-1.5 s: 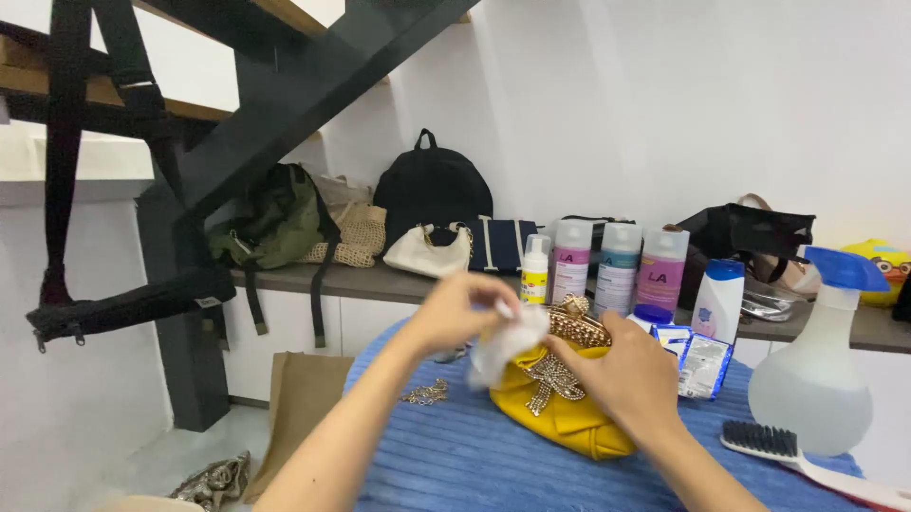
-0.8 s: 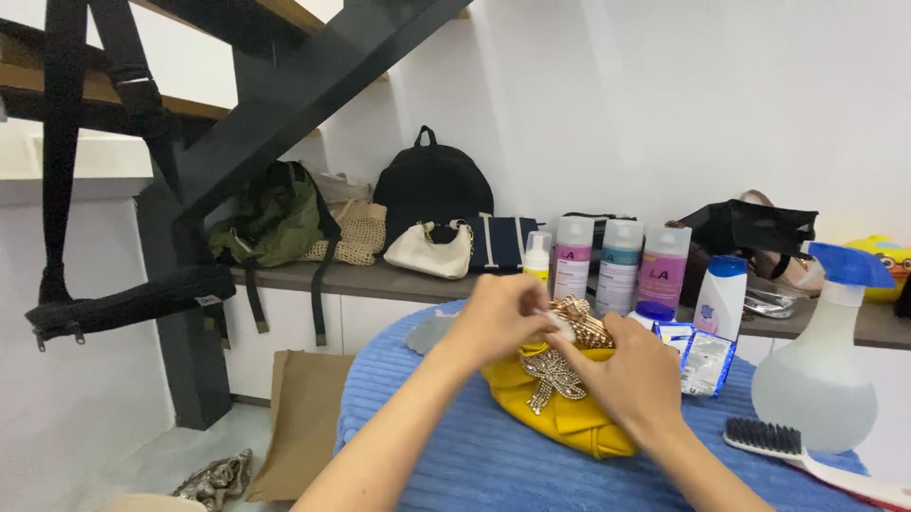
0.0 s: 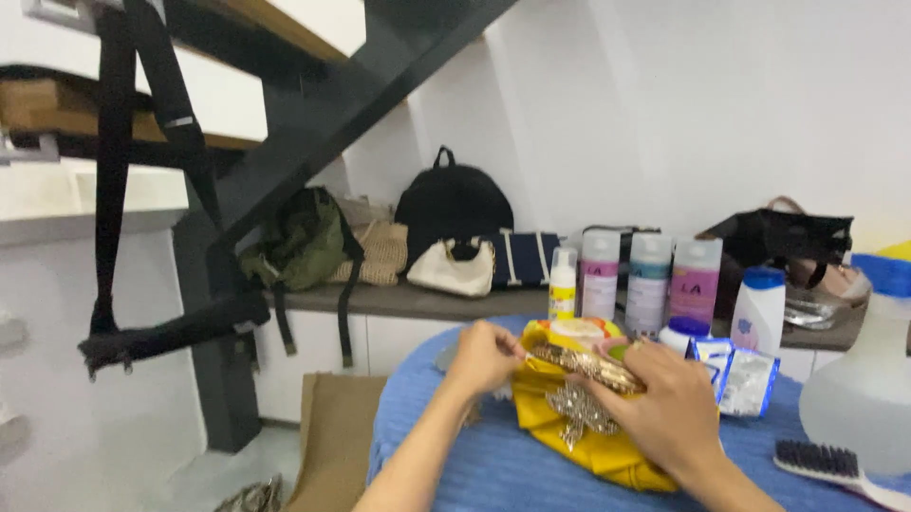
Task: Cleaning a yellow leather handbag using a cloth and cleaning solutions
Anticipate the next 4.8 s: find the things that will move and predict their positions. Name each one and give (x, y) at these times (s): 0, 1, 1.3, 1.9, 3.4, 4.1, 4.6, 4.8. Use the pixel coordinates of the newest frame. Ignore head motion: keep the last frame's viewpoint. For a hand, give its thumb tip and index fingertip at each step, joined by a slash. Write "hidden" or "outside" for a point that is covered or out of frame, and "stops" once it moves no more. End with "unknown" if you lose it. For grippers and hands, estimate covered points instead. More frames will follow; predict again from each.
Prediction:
yellow leather handbag: (591, 408) (591, 407) (591, 406) (590, 405) (585, 402) (584, 384) (589, 399) (587, 399)
white cleaning wipe: (512, 356) (568, 384) (528, 336) (555, 328) (527, 334) (548, 396) (557, 422) (588, 436)
left hand: (516, 362)/(518, 362) (556, 396)/(565, 391) (510, 342)/(518, 338) (539, 342)/(550, 328) (517, 340)/(530, 327) (517, 403)/(550, 390) (524, 423)/(552, 418) (578, 441)/(585, 430)
right hand: (574, 382)/(623, 390) (568, 371)/(631, 373) (566, 379)/(624, 377) (568, 382)/(607, 352) (583, 404)/(606, 355) (572, 428)/(584, 384) (644, 380)/(607, 371) (633, 370)/(610, 377)

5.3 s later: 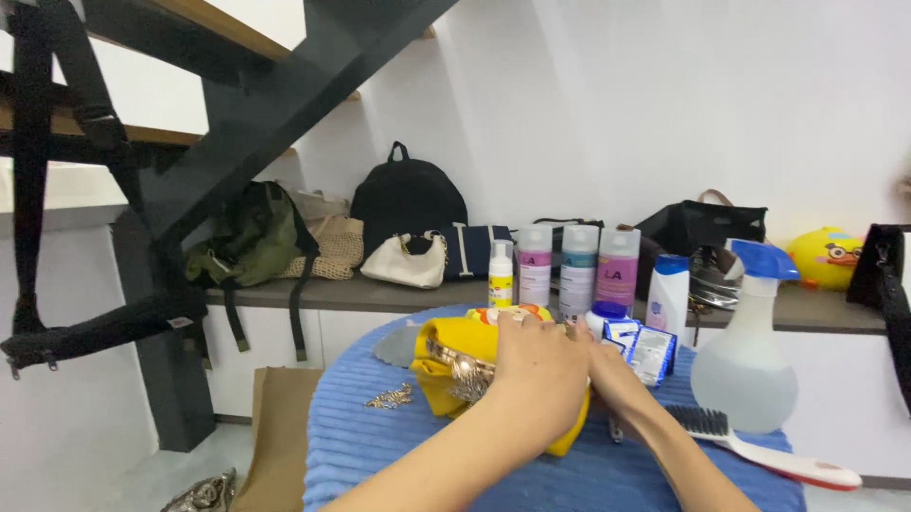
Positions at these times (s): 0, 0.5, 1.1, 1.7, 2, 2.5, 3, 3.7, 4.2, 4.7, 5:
yellow leather handbag: (481, 375) (478, 369) (525, 397) (511, 407) (468, 368) (512, 399) (510, 393) (517, 396) (502, 390) (510, 390) (513, 396)
white cleaning wipe: hidden hidden (513, 352) (548, 384) (579, 386) (522, 356) (502, 366) (472, 380) (435, 314) (457, 342) (471, 362)
left hand: (567, 365)/(562, 339) (580, 381)/(577, 378) (506, 360)/(508, 350) (534, 380)/(545, 376) (572, 358)/(573, 352) (514, 360)/(509, 357) (458, 344)/(452, 332) (477, 343)/(477, 325) (404, 280)/(417, 247) (479, 328)/(443, 307) (457, 329)/(430, 350)
right hand: (577, 319)/(558, 366) (569, 345)/(548, 359) (559, 347)/(542, 353) (554, 338)/(538, 353) (553, 353)/(536, 358) (551, 344)/(535, 342) (545, 345)/(530, 341) (549, 347)/(525, 348) stops

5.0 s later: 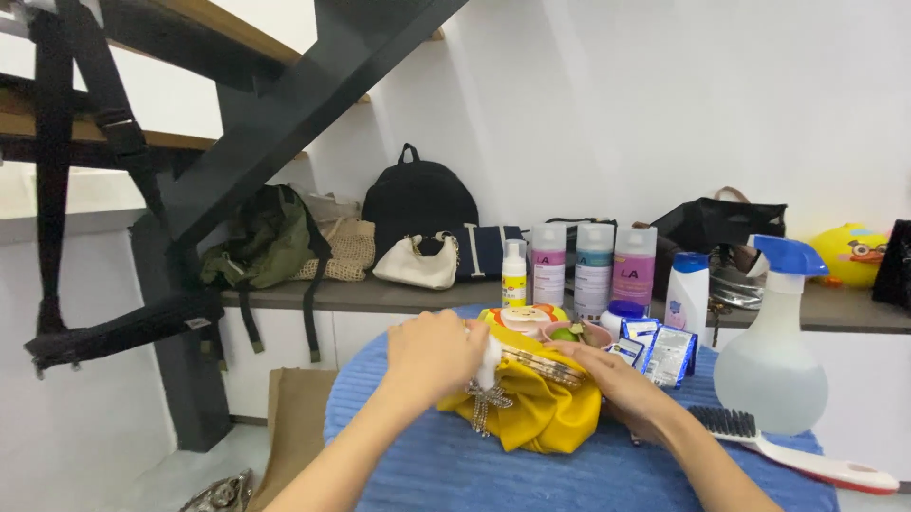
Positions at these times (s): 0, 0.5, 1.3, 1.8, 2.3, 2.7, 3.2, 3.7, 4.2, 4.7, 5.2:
yellow leather handbag: (530, 395) (532, 390) (531, 393) (528, 391) (528, 390) (528, 388) (530, 389) (529, 400) (505, 401) (493, 407) (542, 360)
white cleaning wipe: (488, 360) (489, 339) (484, 322) (479, 326) (471, 334) (474, 321) (476, 326) (601, 333) (588, 379) (583, 397) (562, 445)
left hand: (475, 327)/(447, 348) (466, 319)/(461, 353) (468, 348)/(495, 296) (455, 354)/(484, 321) (465, 355)/(477, 326) (459, 346)/(487, 311) (452, 345)/(484, 309) (601, 303)/(612, 278) (553, 348)/(566, 297) (418, 357)/(382, 411) (498, 315)/(503, 247)
right hand: (567, 345)/(543, 349) (567, 347)/(544, 347) (570, 348)/(545, 348) (569, 347)/(547, 347) (568, 347)/(548, 347) (572, 345)/(548, 346) (571, 343)/(551, 349) (607, 338)/(585, 326) (581, 379)/(572, 366) (573, 394)/(565, 389) (573, 449)/(544, 433)

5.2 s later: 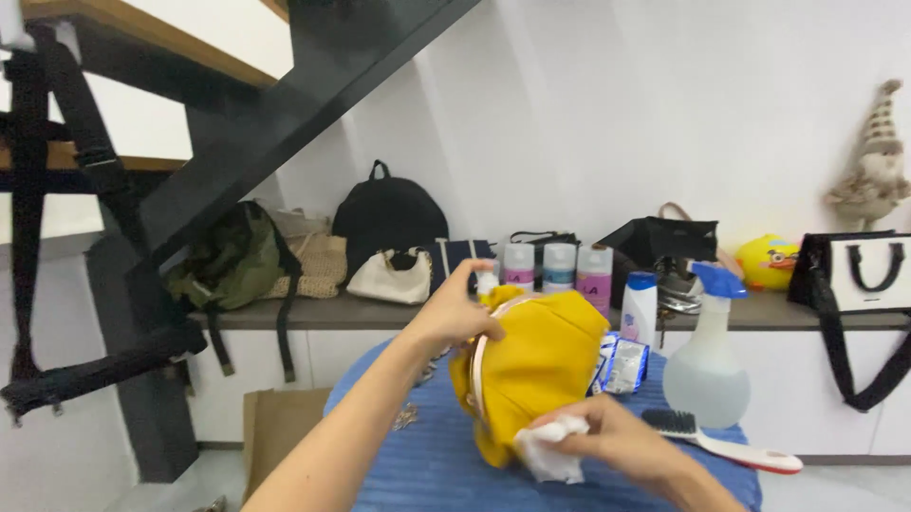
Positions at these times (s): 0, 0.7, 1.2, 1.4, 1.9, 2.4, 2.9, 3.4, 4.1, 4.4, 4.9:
yellow leather handbag: (530, 370) (528, 389) (537, 388) (550, 377) (548, 384) (541, 390) (542, 380) stops
white cleaning wipe: (552, 447) (536, 343) (563, 334) (486, 380) (500, 403) (514, 372) (580, 331) (638, 331) (599, 346) (605, 405) (619, 389)
left hand: (492, 334)/(491, 269) (475, 312)/(494, 298) (481, 340)/(494, 351) (477, 344)/(483, 337) (474, 348)/(486, 341) (477, 347)/(494, 349) (484, 351)/(484, 366) (483, 356)/(487, 366) (484, 355)/(489, 369) (483, 357)/(487, 368) (480, 346)/(489, 356)
right hand: (562, 450)/(535, 437) (532, 361)/(533, 326) (563, 337)/(558, 335) (501, 402)/(476, 369) (519, 428)/(482, 401) (520, 399)/(492, 360) (608, 368)/(577, 322) (658, 341)/(640, 316) (613, 348)/(591, 308) (631, 434)/(591, 384) (636, 364)/(645, 343)

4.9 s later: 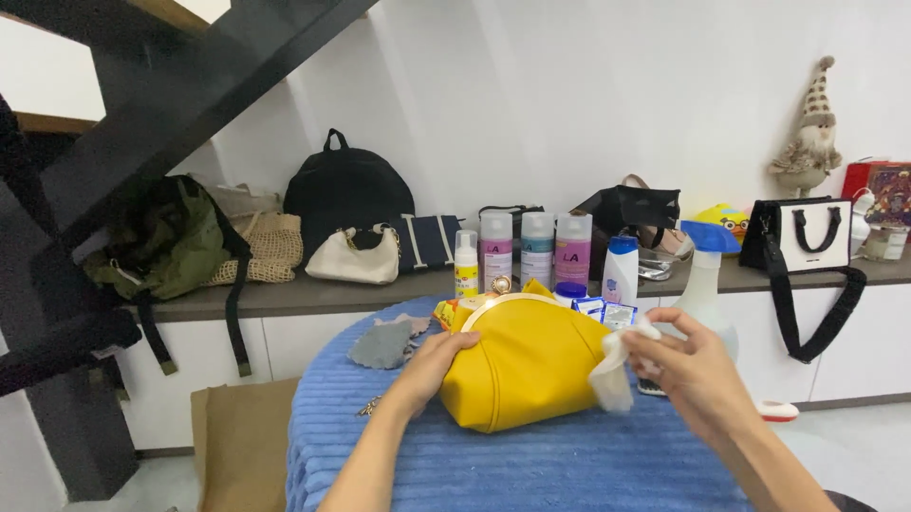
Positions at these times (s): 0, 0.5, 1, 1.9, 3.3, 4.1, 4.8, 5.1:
white cleaning wipe: (618, 367) (580, 313) (653, 360) (625, 409) (651, 423) (637, 434) (576, 436) (552, 457)
right hand: (635, 340)/(640, 319) (584, 323)/(581, 311) (656, 324)/(658, 304) (634, 395)/(615, 353) (636, 452)/(648, 416) (656, 448)/(637, 430) (600, 441)/(583, 429) (571, 462)/(550, 456)

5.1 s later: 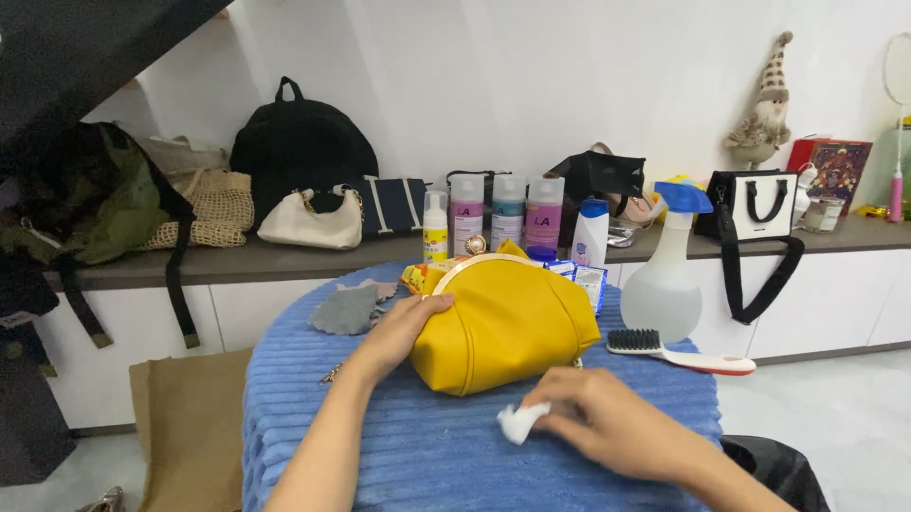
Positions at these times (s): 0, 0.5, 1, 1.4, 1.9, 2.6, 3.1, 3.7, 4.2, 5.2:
yellow leather handbag: (503, 323) (502, 318) (497, 317) (509, 299) stops
white cleaning wipe: (521, 420) (461, 413) (421, 385) (372, 397) (375, 328) (439, 311) (479, 330) (485, 329) (483, 332) (482, 342)
left hand: (443, 295)/(449, 310) (445, 294)/(448, 307) (427, 280)/(451, 299) (342, 261)/(415, 269) (300, 266)/(360, 230) (295, 265)/(354, 231) (379, 355)/(387, 340) (389, 401)/(391, 400) (301, 369)/(303, 372) (481, 354)/(477, 351)
right hand: (541, 424)/(520, 418) (489, 415)/(468, 409) (443, 394)/(432, 389) (399, 397)/(406, 395) (399, 343)/(383, 330) (428, 319)/(414, 300) (469, 321)/(459, 338) (480, 317)/(465, 324) (476, 317)/(464, 326) (476, 327)/(452, 334)

